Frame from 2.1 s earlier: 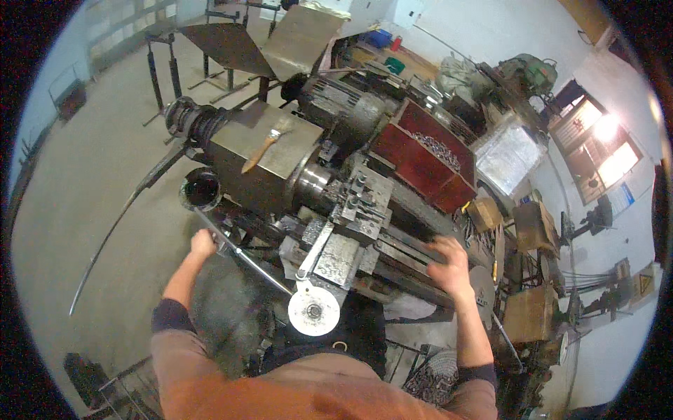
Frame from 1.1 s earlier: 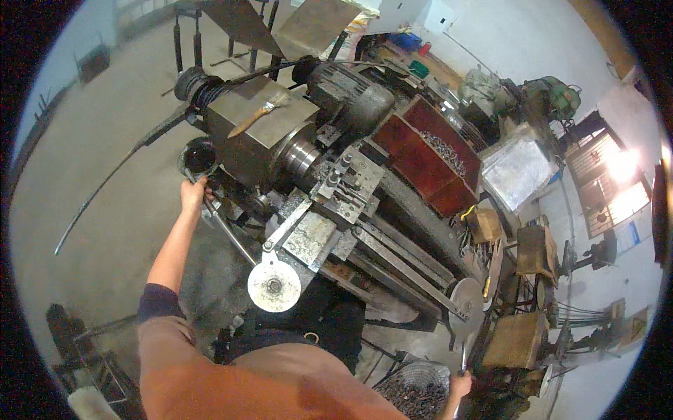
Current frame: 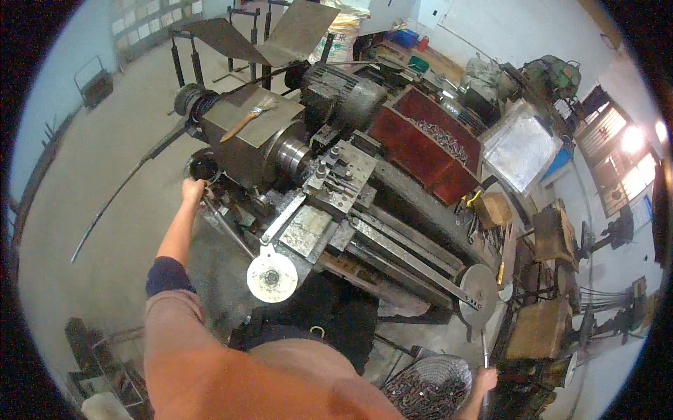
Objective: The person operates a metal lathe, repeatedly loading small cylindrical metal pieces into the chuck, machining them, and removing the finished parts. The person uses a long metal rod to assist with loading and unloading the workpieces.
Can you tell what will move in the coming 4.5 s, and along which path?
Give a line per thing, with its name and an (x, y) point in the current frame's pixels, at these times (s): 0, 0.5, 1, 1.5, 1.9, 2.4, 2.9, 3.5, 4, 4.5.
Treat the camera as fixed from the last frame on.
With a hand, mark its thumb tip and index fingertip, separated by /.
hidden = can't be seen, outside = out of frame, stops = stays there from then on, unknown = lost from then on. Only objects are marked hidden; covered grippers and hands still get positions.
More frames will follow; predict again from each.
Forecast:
long curved metal clamping rod: (137, 170) (137, 170) (137, 170) (137, 170) (137, 170) (137, 170) (137, 170) (141, 199) (133, 215) (133, 215)
chrome feed lever with white disc: (225, 225) (199, 268) (204, 261) stops
metal feed lever with grey disc: (486, 359) (479, 364) (472, 367) (487, 349) (505, 349) stops
small cylindrical metal piece: hidden hidden hidden hidden hidden hidden hidden hidden (284, 170) (313, 190)
left hand: (203, 184)/(203, 186) (157, 250)/(152, 246) (161, 239)/(154, 232) (158, 242)/(153, 241) (158, 239)/(154, 234) (222, 208)/(218, 208) (206, 209)/(206, 204) (142, 217)/(132, 226) (244, 170)/(253, 178) (310, 189)/(311, 194)
right hand: (481, 370)/(487, 374) (476, 379)/(478, 383) (466, 384)/(471, 388) (484, 352)/(492, 349) (495, 338)/(507, 338) (446, 363)/(453, 359) (466, 267)/(468, 253) (309, 165)/(313, 162) (306, 202)/(289, 178) (319, 220)/(309, 198)

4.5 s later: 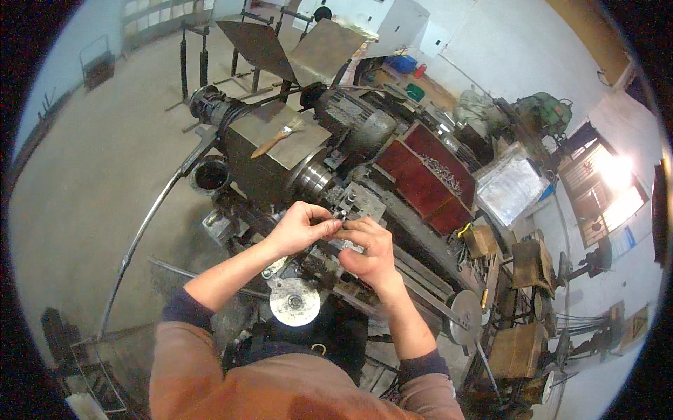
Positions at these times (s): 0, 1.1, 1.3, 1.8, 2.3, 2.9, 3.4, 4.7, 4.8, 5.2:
long curved metal clamping rod: (144, 226) (140, 196) (133, 173) (140, 159) (141, 169) stops
chrome feed lever with white disc: (200, 277) (200, 277) (200, 277) (200, 277) (200, 277) (200, 277) (210, 283) (222, 267) (230, 257) (242, 247)
metal feed lever with grey disc: (488, 370) (488, 370) (488, 370) (488, 370) (488, 370) (485, 369) (465, 370) (473, 367) (474, 367) (462, 372)
left hand: (339, 223)/(336, 226) (118, 225)/(115, 222) (105, 200)/(105, 199) (117, 172)/(120, 169) (209, 220)/(204, 215) (173, 236)/(170, 228) (155, 248)/(156, 244) (175, 224)/(177, 227) (191, 210)/(193, 213) (214, 195)/(213, 196)
right hand: (345, 252)/(337, 232) (336, 201)/(333, 192) (337, 200)/(335, 193) (439, 265)/(439, 252) (467, 331)/(468, 323) (477, 365)/(487, 358) (460, 381)/(465, 380) (469, 374)/(472, 376) (470, 373)/(472, 377) (454, 384)/(458, 387)

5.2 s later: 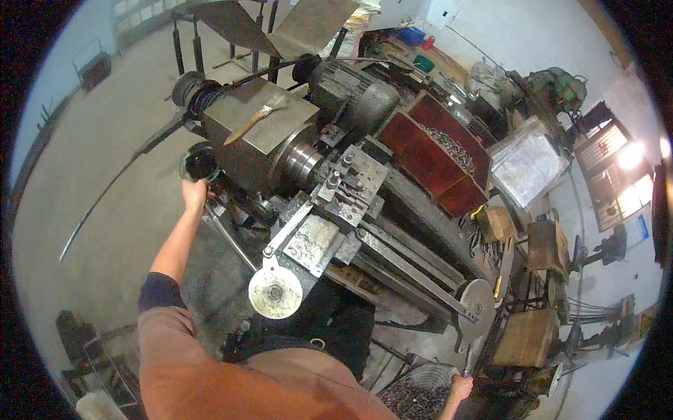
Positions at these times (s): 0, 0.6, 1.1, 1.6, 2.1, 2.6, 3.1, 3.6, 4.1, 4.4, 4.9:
long curved metal clamping rod: (128, 165) (128, 165) (128, 165) (128, 165) (128, 165) (140, 203) (169, 170) stops
metal feed lever with grey disc: (466, 367) (494, 361) stops
small cylindrical metal piece: hidden hidden hidden hidden hidden hidden (325, 260) (346, 286) (370, 276) hidden hidden
left hand: (204, 180)/(204, 182) (205, 179)/(205, 181) (201, 210)/(195, 203) (206, 214)/(204, 210) (149, 172)/(148, 164) (141, 210)/(130, 217) (242, 240)/(245, 223) (339, 292)/(347, 283) (302, 258)/(304, 250) (265, 227)/(264, 223) (247, 217)/(244, 208)
right hand: (459, 378)/(463, 380) (490, 355)/(494, 357) (443, 369)/(454, 363) (462, 345)/(466, 337) (334, 186)/(334, 170) (311, 181)/(317, 172) (332, 301)/(325, 269) (353, 325)/(342, 295) (377, 301)/(372, 283) (453, 197)/(460, 175) (450, 355)/(453, 347)

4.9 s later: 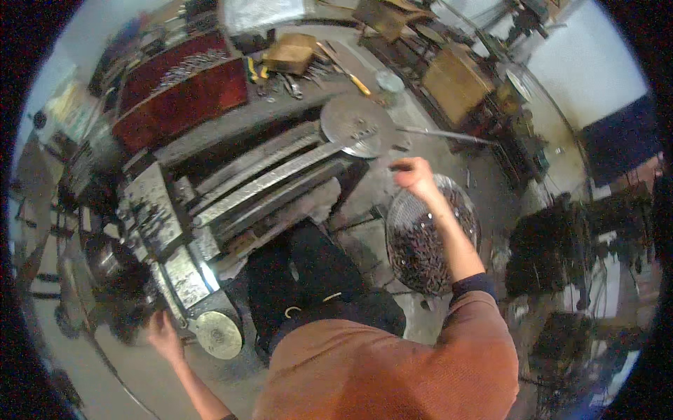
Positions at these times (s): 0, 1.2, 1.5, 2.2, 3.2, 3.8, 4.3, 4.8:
long curved metal clamping rod: (110, 367) (110, 367) (110, 367) (110, 367) (129, 401) (121, 398) stops
small cylindrical metal piece: hidden (382, 210) (251, 260) (152, 264) hidden hidden hidden hidden
left hand: (164, 313)/(158, 311) (160, 318)/(158, 314) (247, 269)/(240, 267) (158, 316)/(147, 305) outside outside (169, 335)/(164, 336) (156, 347)/(153, 347)
right hand: (396, 179)/(390, 170) (391, 230)/(389, 209) (293, 294)/(262, 262) (180, 264)/(161, 263) (141, 240)/(136, 233) (143, 243)/(140, 238) (232, 195)/(210, 179) (424, 140)/(424, 122)

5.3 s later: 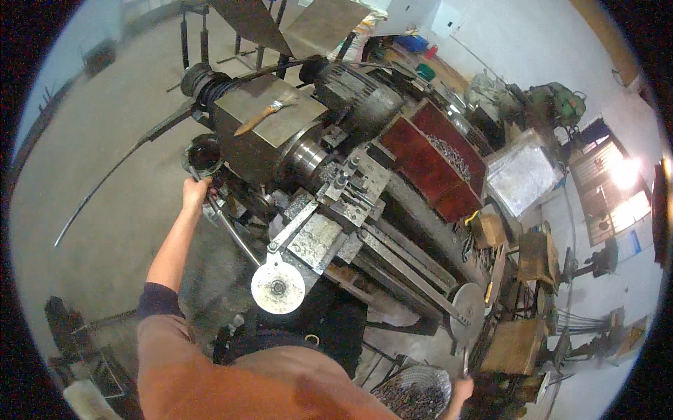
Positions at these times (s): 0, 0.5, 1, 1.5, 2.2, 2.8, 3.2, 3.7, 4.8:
chrome feed lever with white disc: (229, 228) (234, 230) (225, 232) (201, 254) (201, 257) (198, 260) (191, 264) stops
metal feed lever with grey disc: (465, 373) (456, 375) (459, 367) (468, 368) (456, 372) (487, 367) stops
left hand: (211, 176)/(211, 180) (214, 178)/(209, 176) (207, 175)/(206, 179) (155, 218)/(151, 214) (149, 228)/(145, 223) (145, 228)/(142, 229) (202, 202)/(198, 194) (217, 205)/(215, 203) (216, 199)/(213, 200)
right hand: (459, 380)/(464, 381) (446, 391)/(451, 393) (449, 382)/(456, 385) (465, 375)/(467, 381) (447, 386)/(452, 389) (480, 358)/(490, 358) (451, 368)/(460, 363) (425, 259)/(423, 238) (398, 248)/(395, 225)

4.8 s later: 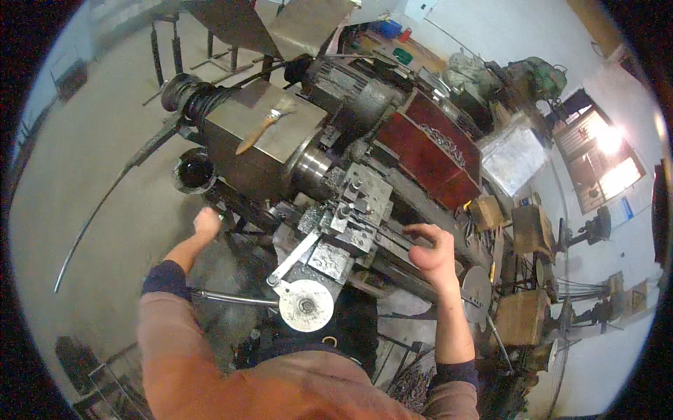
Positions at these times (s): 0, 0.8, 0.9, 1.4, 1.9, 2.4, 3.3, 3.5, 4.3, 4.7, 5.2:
long curved metal clamping rod: (119, 180) (105, 194) (118, 196) (136, 226) (120, 267) (120, 267) (136, 223) (109, 197) (116, 182) stops
metal feed lever with grey disc: (501, 342) (501, 342) (501, 342) (501, 342) (501, 342) (501, 342) (501, 342) (501, 342) (501, 342) (496, 337) (480, 344)
small cylindrical metal piece: hidden hidden hidden hidden (347, 214) (324, 223) hidden hidden hidden hidden hidden
left hand: (212, 215)/(209, 217) (87, 204)/(86, 212) (96, 218)/(95, 231) (138, 255)/(128, 265) (333, 211)/(346, 219) (325, 225)/(319, 231) (126, 260)/(123, 256) (85, 228)/(83, 226) (199, 220)/(201, 211) (173, 234)/(171, 222) (151, 260)/(149, 260)
right hand: (416, 251)/(410, 229) (327, 178)/(327, 170) (328, 178)/(329, 170) (342, 184)/(346, 173) (351, 251)/(342, 222) (340, 251)/(330, 237) (338, 185)/(337, 177) (338, 185)/(340, 179) (458, 283)/(459, 269) (489, 329)/(495, 325) (474, 347)/(478, 348)

